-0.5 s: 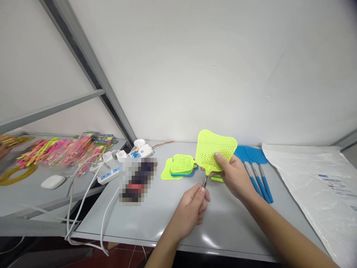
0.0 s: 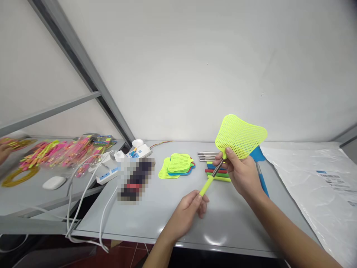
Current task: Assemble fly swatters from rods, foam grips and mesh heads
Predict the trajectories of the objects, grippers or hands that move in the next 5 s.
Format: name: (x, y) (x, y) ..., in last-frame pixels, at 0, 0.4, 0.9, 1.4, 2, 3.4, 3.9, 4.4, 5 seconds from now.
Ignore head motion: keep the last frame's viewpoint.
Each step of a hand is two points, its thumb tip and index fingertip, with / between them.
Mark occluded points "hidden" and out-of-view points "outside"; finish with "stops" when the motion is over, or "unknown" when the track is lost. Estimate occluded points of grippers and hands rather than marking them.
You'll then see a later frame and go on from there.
lime mesh swatter head: (240, 136) (248, 139) (253, 142) (261, 132) (250, 146) (249, 150) stops
metal rod with lime grip: (210, 179) (216, 181) (239, 187) (266, 167) (259, 167) hidden hidden hidden (259, 180)
lime foam grip: (223, 179) (223, 179) (223, 179) (223, 179) (223, 179) (223, 179) (223, 179) (218, 184) (202, 192)
metal rod: hidden hidden hidden hidden hidden (205, 153) (203, 142) (238, 150) (223, 169)
left hand: (201, 194)/(208, 202) (204, 197)/(203, 211) (232, 205)/(230, 219) (268, 184)/(269, 197) (250, 197)/(248, 197) (178, 171)/(179, 164) (197, 174)/(198, 172) (210, 186)/(210, 186) (207, 195)/(205, 191)
right hand: (227, 150)/(221, 152) (235, 150)/(229, 154) (252, 154)/(243, 159) (261, 167)/(257, 174) (259, 168)/(260, 170) (203, 150)/(203, 153) (203, 143)/(202, 144) (225, 151)/(229, 151) (231, 147)/(229, 171)

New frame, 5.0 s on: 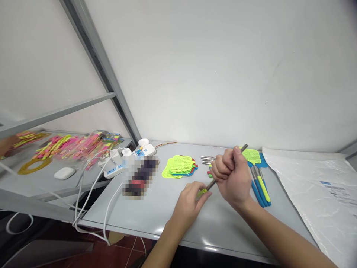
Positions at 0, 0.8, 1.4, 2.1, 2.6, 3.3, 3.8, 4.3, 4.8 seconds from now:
lime mesh swatter head: (181, 163) (181, 163) (181, 163) (181, 163) (181, 163) (181, 163) (177, 163) (180, 168) (210, 147)
lime foam grip: (204, 191) (201, 190) (201, 189) (189, 190) (158, 198) (183, 199) (166, 201) (162, 214) hidden
metal rod: (226, 167) (202, 178) (203, 178) (201, 172) (171, 179) (198, 178) (168, 175) (160, 183) (194, 187)
left hand: (209, 194)/(207, 191) (201, 192)/(205, 187) (199, 192)/(205, 186) (172, 175)/(189, 182) (144, 175)/(158, 180) (170, 176)/(183, 186) (170, 182)/(173, 190) (165, 186)/(166, 201) (195, 194)/(200, 207)
right hand: (234, 147)/(232, 170) (197, 174)/(195, 187) (198, 174)/(197, 187) (206, 150)/(206, 168) (171, 161)/(169, 188) (192, 165)/(197, 189) (172, 166)/(172, 160) (180, 174)/(174, 172) (218, 152)/(219, 149)

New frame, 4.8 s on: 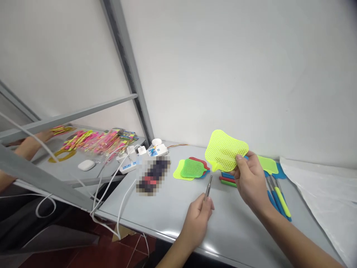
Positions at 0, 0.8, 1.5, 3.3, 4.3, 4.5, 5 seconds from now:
lime mesh swatter head: (225, 150) (232, 159) (229, 159) (257, 147) (258, 160) stops
lime foam grip: hidden hidden hidden (287, 191) (276, 194) stops
metal rod: (208, 188) (218, 188) (217, 187) (283, 167) (271, 173) (273, 174) (274, 175)
left hand: (210, 196)/(214, 210) (217, 198)/(219, 213) (215, 196)/(218, 212) (286, 173)/(291, 188) (286, 218)/(278, 198) (286, 218)/(282, 203) (281, 213)/(280, 211)
right hand: (238, 154)/(238, 151) (245, 161)/(246, 159) (242, 160)/(242, 156) (288, 197)/(284, 192) (286, 194)/(285, 196) (287, 198)/(286, 200) (288, 200)/(286, 200)

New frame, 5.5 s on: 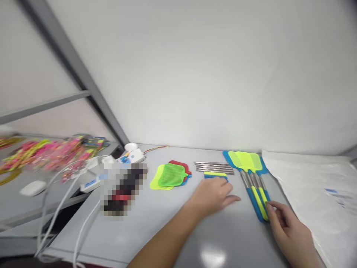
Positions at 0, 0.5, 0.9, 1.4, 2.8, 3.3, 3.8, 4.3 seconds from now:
green foam grip: (215, 186) (215, 186) (215, 186) (215, 186) (228, 187) (228, 201) (230, 203) (231, 202)
metal rod: hidden hidden (202, 164) (205, 163) (244, 199) (268, 196) (257, 207) (241, 199)
left hand: (240, 201)/(228, 194) (178, 194)/(180, 176) (183, 191)/(184, 185) (211, 196)/(208, 193) (237, 184)/(239, 181) (231, 209)/(233, 206) (232, 211)/(237, 214) (230, 209)/(236, 212)
right hand: (267, 209)/(268, 206) (218, 178)/(218, 179) (197, 161)/(197, 162) (197, 163)/(197, 160) (261, 174)/(253, 183) (318, 177)/(299, 205) (285, 182)/(282, 213) (250, 178)/(253, 203)

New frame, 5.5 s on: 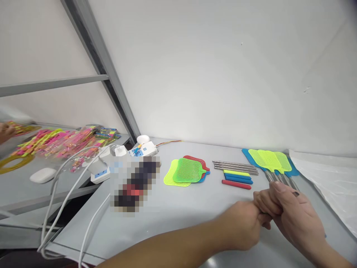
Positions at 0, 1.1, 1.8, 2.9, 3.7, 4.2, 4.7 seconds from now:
green mesh swatter head: (189, 170) (189, 170) (219, 133) (274, 142) (266, 146) (270, 146) (269, 147)
metal rod: (279, 203) (251, 190) (247, 190) (249, 187) (250, 186) (254, 184) (255, 185)
left hand: (262, 222)/(272, 233) (258, 205)/(249, 222) (255, 198)/(247, 219) (258, 195)/(251, 215) (254, 192)/(252, 211) (256, 191)/(252, 215) (259, 188)/(255, 211)
right hand: (276, 185)/(283, 212) (205, 167)/(201, 158) (233, 142)/(225, 139) (295, 156)/(281, 150) (276, 164)/(249, 164) (269, 165)/(248, 168) (265, 166)/(245, 168)

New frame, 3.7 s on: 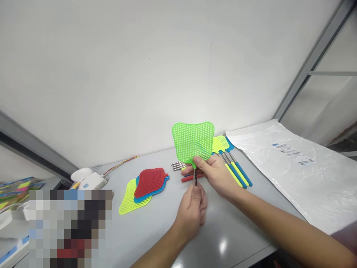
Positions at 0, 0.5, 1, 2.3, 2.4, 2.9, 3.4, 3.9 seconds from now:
green mesh swatter head: (193, 141) (198, 140) (199, 140) (158, 162) (179, 147) (212, 140) (209, 143) (208, 143)
green foam grip: hidden hidden hidden (207, 202) (220, 191) (232, 163) (227, 166) (227, 168)
metal rod: (195, 179) (198, 176) (196, 177) (187, 186) (206, 176) (224, 154) (219, 156) (220, 157)
left hand: (197, 184)/(202, 200) (199, 181)/(202, 203) (198, 179)/(202, 199) (173, 169)/(186, 167) (182, 171)/(194, 173) (170, 170)/(175, 179) (161, 169)/(168, 176) (159, 168)/(166, 176)
right hand: (196, 156)/(185, 162) (196, 158)/(187, 165) (193, 160)/(186, 166) (208, 206)/(205, 209) (219, 193)/(214, 187) (234, 167)/(235, 170) (230, 170)/(233, 175) (227, 170)/(230, 172)

